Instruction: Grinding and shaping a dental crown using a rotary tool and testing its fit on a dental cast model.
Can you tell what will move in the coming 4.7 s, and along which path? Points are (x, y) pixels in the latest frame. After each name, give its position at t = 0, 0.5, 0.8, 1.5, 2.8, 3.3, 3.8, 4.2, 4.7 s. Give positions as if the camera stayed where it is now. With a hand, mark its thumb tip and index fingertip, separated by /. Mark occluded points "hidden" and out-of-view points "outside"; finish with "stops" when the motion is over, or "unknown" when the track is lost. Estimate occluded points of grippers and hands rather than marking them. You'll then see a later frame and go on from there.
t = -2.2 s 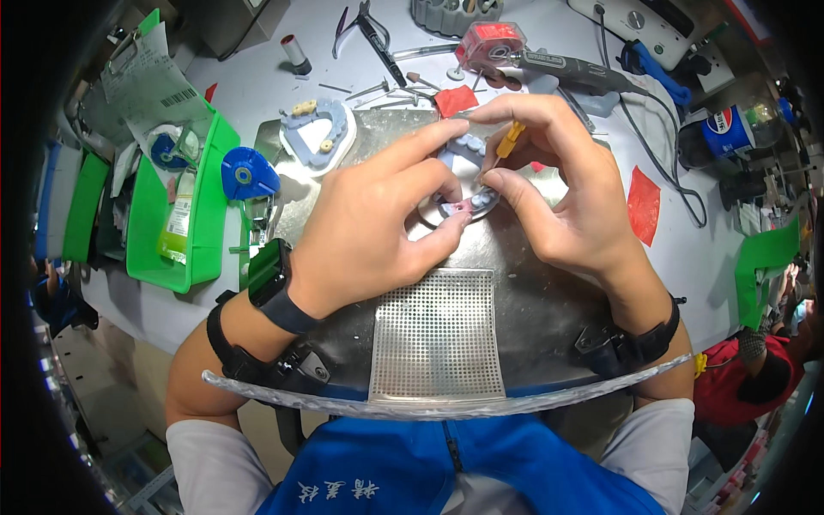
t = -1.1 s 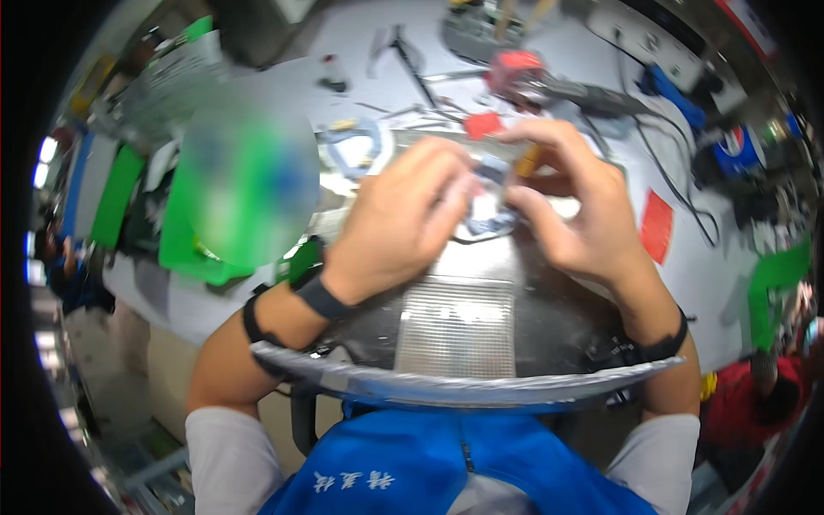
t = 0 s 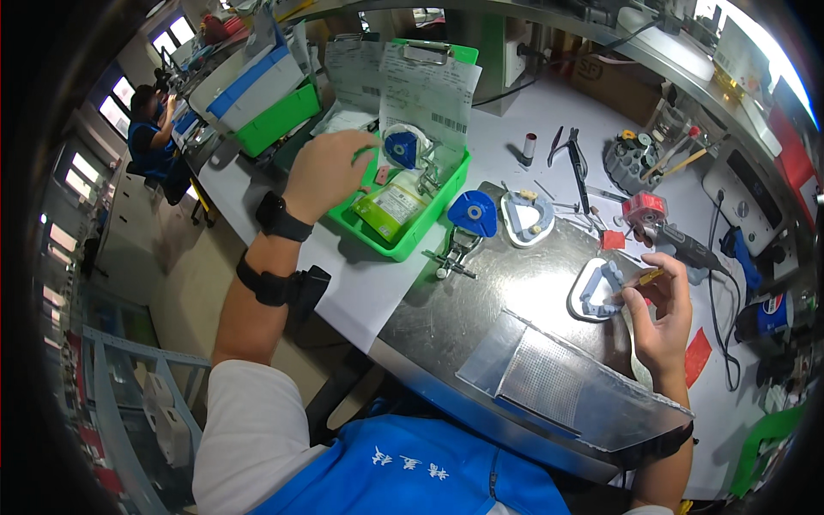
yellow-handled small screwdriver: (650, 276) (671, 279) (657, 287) hidden hidden hidden (655, 309) stops
small metal implant abutment: hidden (632, 288) (618, 293) (607, 288) (611, 295) stops
left hand: (375, 150)/(380, 143) (624, 300)/(623, 285) (605, 304)/(606, 295) (594, 292)/(598, 280) (603, 302)/(607, 288) (599, 294)/(607, 287) stops
right hand: (630, 293)/(645, 258) (642, 292)/(669, 266) (626, 299)/(652, 274) (634, 301)/(638, 286) (618, 312)/(624, 288) (616, 308)/(624, 289) (619, 310)/(627, 287) (619, 311)/(626, 290) (608, 310)/(619, 291)

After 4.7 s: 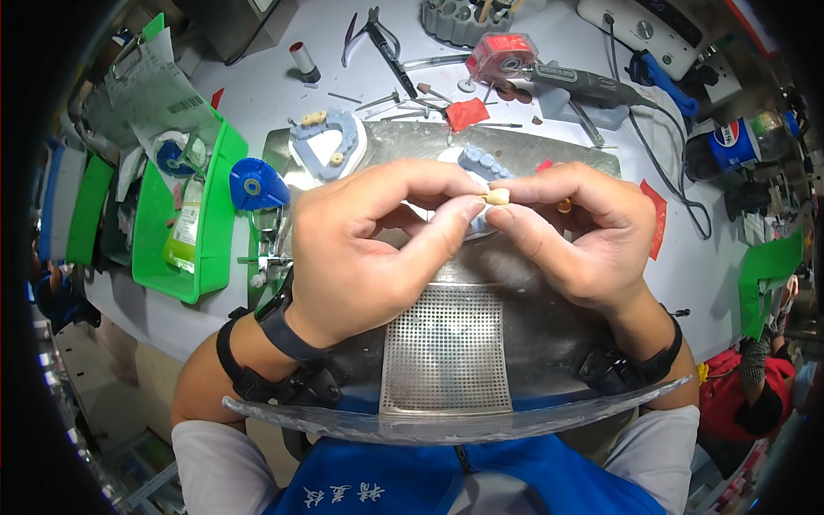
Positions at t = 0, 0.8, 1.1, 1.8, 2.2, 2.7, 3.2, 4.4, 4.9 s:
yellow-handled small screwdriver: (564, 206) (554, 213) (550, 216) (567, 220) (566, 233) (564, 249) (567, 249) (573, 248) (580, 216)
ivory dental crown: (498, 196) (495, 194) (493, 211) (483, 201) (479, 208) (488, 194) (483, 201) (482, 204) (509, 178)
left hand: (463, 206)/(468, 183) (465, 207)/(471, 181) (466, 221)/(472, 179) (448, 215)/(452, 188) (448, 216)/(449, 195) (462, 226)/(464, 166) (461, 219)/(468, 171) (466, 223)/(478, 188) (463, 210)/(462, 188)
right hand: (491, 225)/(496, 191) (495, 218)/(494, 180) (509, 227)/(476, 212) (493, 218)/(476, 182) (483, 229)/(483, 192) (494, 210)/(508, 193) (492, 215)/(511, 195) (506, 213)/(505, 186) (525, 190)/(519, 165)

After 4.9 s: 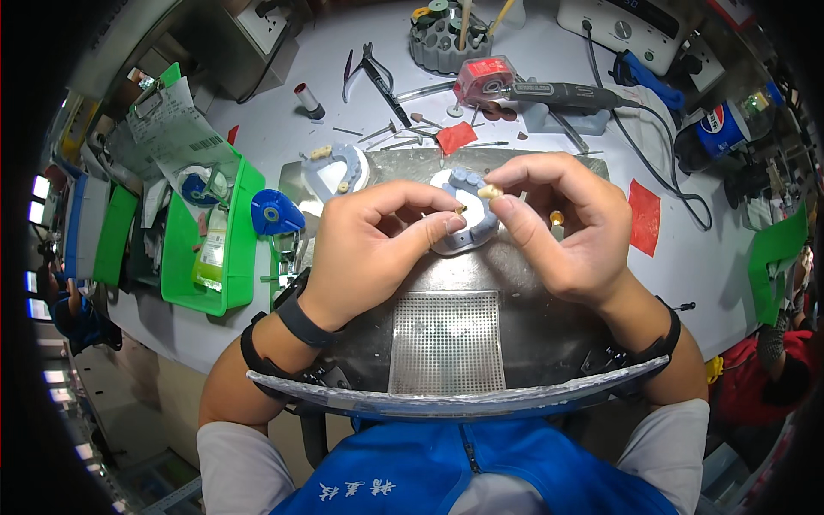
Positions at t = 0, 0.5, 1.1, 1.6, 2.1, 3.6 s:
yellow-handled small screwdriver: (556, 219) (543, 203) (534, 194) (526, 186) stops
ivory dental crown: (489, 192) (479, 188) (459, 205) (455, 208) (454, 209) (461, 218)
gray rotary handpiece: hidden hidden hidden (565, 94) (602, 229) (594, 254)
left hand: (455, 224)/(454, 205) (445, 217)/(442, 200) (443, 212)/(457, 176) (436, 217)/(447, 184) (440, 223)/(453, 193) (456, 237)/(461, 202)
right hand: (505, 201)/(497, 179) (492, 197)/(488, 176) (511, 197)/(492, 160) (583, 82)/(560, 105) (550, 243)/(551, 178) (521, 247)/(525, 218)

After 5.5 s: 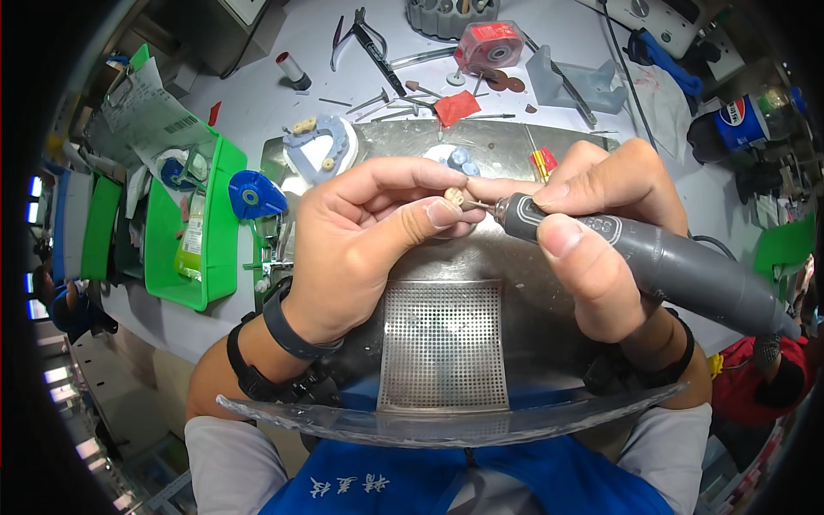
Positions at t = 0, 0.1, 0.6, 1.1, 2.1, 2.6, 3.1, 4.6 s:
small metal implant abutment: hidden hidden hidden hidden hidden hidden (453, 189) (472, 206)
ivory dental crown: (455, 197) (455, 197) (462, 207) (459, 204) (444, 185) (484, 218) (506, 176) (490, 203)
gray rotary handpiece: (650, 260) (645, 269) (636, 280) (630, 279) (613, 72) (585, 67) stops
left hand: (440, 208)/(451, 174) (439, 208)/(451, 173) (446, 216)/(456, 184) (442, 214)/(453, 181) (423, 188)/(452, 164) (460, 221)/(459, 153) (412, 168)/(424, 155) (449, 223)/(455, 167)
right hand: (548, 234)/(558, 200) (544, 241)/(555, 206) (525, 244)/(534, 218) (525, 246)/(534, 216) (606, 58)/(581, 79) (496, 235)/(483, 200) (514, 176)/(514, 160) (501, 216)/(494, 188)

